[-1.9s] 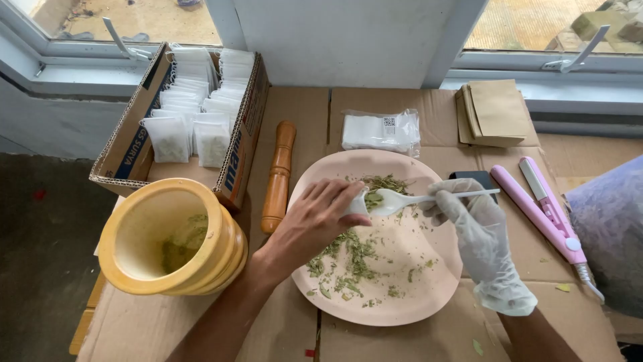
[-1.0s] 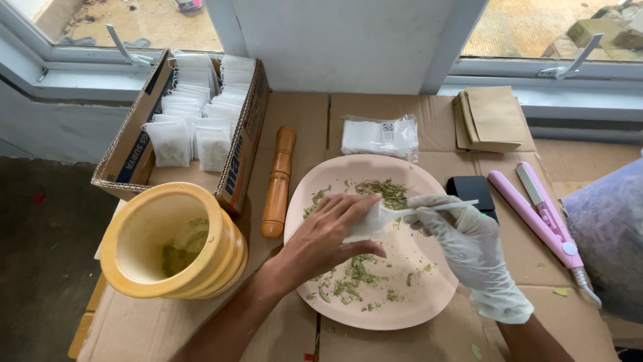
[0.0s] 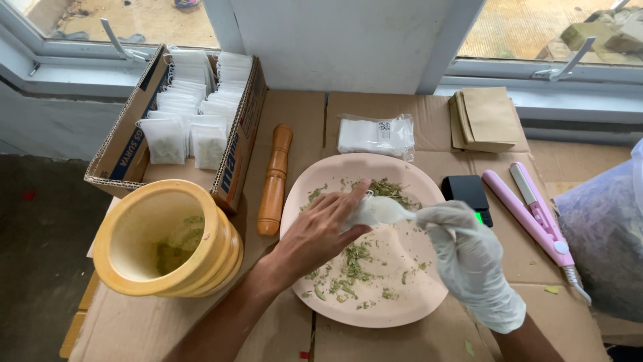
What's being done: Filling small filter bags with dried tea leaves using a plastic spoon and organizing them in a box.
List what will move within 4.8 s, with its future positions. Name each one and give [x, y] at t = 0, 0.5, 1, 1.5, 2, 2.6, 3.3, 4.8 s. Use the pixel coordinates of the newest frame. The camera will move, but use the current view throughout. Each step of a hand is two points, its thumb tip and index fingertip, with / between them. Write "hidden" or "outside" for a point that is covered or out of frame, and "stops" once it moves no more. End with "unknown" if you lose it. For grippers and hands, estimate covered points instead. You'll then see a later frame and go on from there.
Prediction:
white plastic spoon: [412, 216] [417, 211] [407, 255] [407, 258] stops
small white filter bag: [372, 212] [343, 203] [343, 210] [357, 225] [379, 222] [397, 216] [389, 219] [371, 215]
left hand: [370, 233]/[367, 181] [362, 220]/[353, 171] [359, 216]/[351, 182] [373, 230]/[366, 201] [370, 216]/[363, 181] [367, 208]/[367, 194] [377, 227]/[375, 219] [364, 212]/[365, 210]
right hand: [424, 226]/[423, 217] [432, 203]/[424, 197] [452, 245]/[447, 247] [364, 258]/[367, 226] [349, 243]/[358, 224] [365, 237]/[373, 216] [371, 229]/[382, 210] [422, 225]/[421, 197]

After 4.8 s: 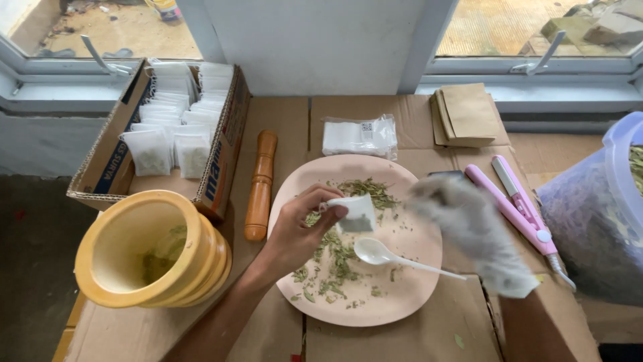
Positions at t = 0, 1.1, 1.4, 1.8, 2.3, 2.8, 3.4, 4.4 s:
small white filter bag: [354, 214] [353, 217] [353, 214] [351, 214] [355, 229] [368, 222] [375, 218] [382, 219]
left hand: [347, 212]/[348, 210] [349, 211]/[349, 212] [348, 210]/[349, 210] [347, 210]/[348, 208] [358, 221]/[356, 220] [356, 222]/[359, 203] [357, 220]/[354, 207] [344, 205]/[352, 197]
right hand: [405, 221]/[403, 194] [448, 222]/[459, 165] [443, 235]/[439, 162] [437, 236]/[436, 169] [363, 246]/[367, 201] [353, 242]/[359, 230] [364, 247]/[367, 237] [351, 238]/[352, 227]

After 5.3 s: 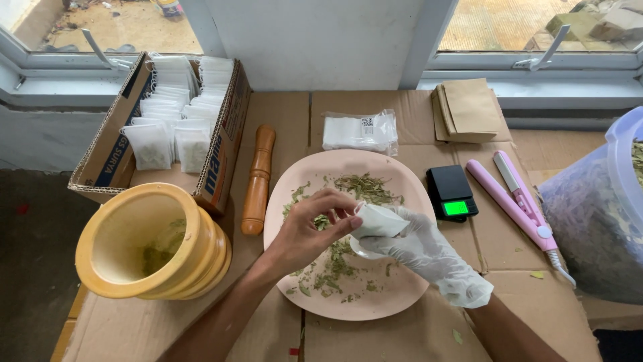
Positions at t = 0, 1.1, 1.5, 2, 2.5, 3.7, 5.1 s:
small white filter bag: [378, 222] [373, 223] [437, 177] [456, 180] [457, 180] [311, 164] [144, 143]
left hand: [361, 223]/[361, 215] [365, 235]/[361, 190] [419, 180]/[414, 151] [423, 178]/[433, 165] [399, 202]/[406, 181] [298, 175]/[297, 176] [152, 161]/[141, 116]
right hand: [351, 239]/[358, 225] [365, 219]/[370, 199] [446, 159]/[453, 143] [475, 157]/[481, 148] [478, 162]/[479, 151] [309, 178]/[307, 158] [145, 132]/[151, 123]

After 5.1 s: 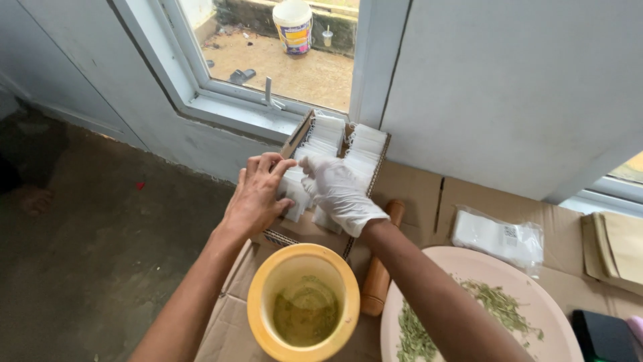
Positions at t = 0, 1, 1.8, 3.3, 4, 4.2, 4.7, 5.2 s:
small white filter bag: [294, 193] [306, 204] stops
small white filter bag: hidden hidden [590, 246] [495, 334] [495, 337] [496, 334] [488, 331] [488, 335]
left hand: [288, 206]/[296, 166] [515, 255]/[524, 205] [562, 291]/[545, 205] [511, 349]/[509, 329] [509, 334]/[513, 329] [505, 332]/[511, 330] [499, 327]/[506, 326] [515, 341]/[506, 318]
right hand: [296, 182]/[301, 174] [540, 257]/[543, 247] [608, 244]/[615, 243] [502, 335]/[503, 327] [511, 335]/[502, 328] [514, 337]/[505, 314] [519, 335]/[509, 316] [499, 347]/[505, 325]

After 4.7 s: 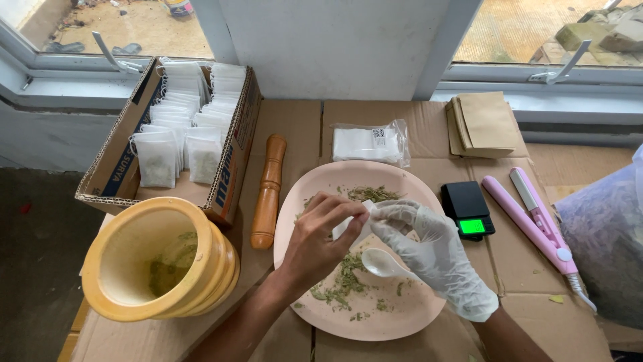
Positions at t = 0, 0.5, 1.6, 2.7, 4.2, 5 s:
left hand: [364, 216]/[368, 214] [371, 223]/[369, 207] [372, 224]/[369, 209] [356, 209]/[361, 208] [363, 219]/[370, 216] [348, 217]/[360, 217]
right hand: [379, 217]/[372, 205] [369, 234]/[374, 215] [371, 234]/[372, 218] [367, 229]/[366, 201] [371, 232]/[371, 221] [367, 228]/[367, 208]

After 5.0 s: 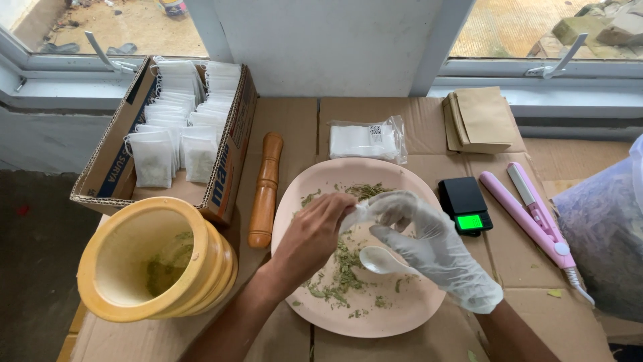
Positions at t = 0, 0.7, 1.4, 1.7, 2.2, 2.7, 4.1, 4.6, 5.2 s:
white plastic spoon: [403, 268] [396, 245] [392, 214] [332, 261] [371, 228] [350, 221] [394, 205] [392, 223] [389, 226]
small white filter bag: [356, 215] [335, 193] [319, 195] [318, 192] [320, 194] [320, 193] [323, 198] [324, 201] [327, 204]
left hand: [346, 214]/[358, 214] [323, 191]/[333, 190] [310, 190]/[316, 186] [314, 193]/[314, 183] [312, 190]/[317, 188] [312, 188]/[317, 186] [316, 192]/[319, 195] [322, 199]/[323, 200] [327, 208]/[326, 200]
right hand: [364, 225]/[365, 205] [391, 260]/[394, 240] [385, 221]/[374, 211] [350, 256]/[346, 257] [367, 225]/[361, 218] [342, 223]/[343, 212] [388, 207]/[387, 197] [396, 223]/[392, 214] [395, 218]/[384, 226]

